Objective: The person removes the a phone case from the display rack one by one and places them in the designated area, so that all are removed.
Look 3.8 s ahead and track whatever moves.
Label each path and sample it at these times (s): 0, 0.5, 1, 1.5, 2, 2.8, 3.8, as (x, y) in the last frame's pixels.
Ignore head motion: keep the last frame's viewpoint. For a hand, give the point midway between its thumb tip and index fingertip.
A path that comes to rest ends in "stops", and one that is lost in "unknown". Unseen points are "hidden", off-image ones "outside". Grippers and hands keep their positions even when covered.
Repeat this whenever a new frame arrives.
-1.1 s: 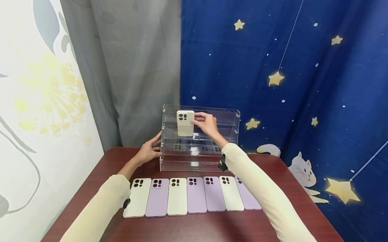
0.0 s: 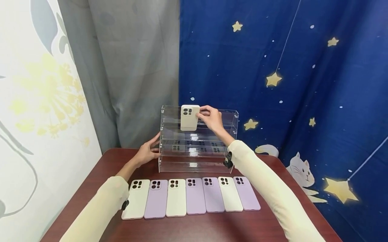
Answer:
white phone case: (190, 118) (200, 115) (214, 121) (231, 130) (247, 144) (262, 165) (264, 185)
right hand: (194, 112) (205, 107) (218, 109) (237, 116) (253, 130) (266, 152) (266, 174)

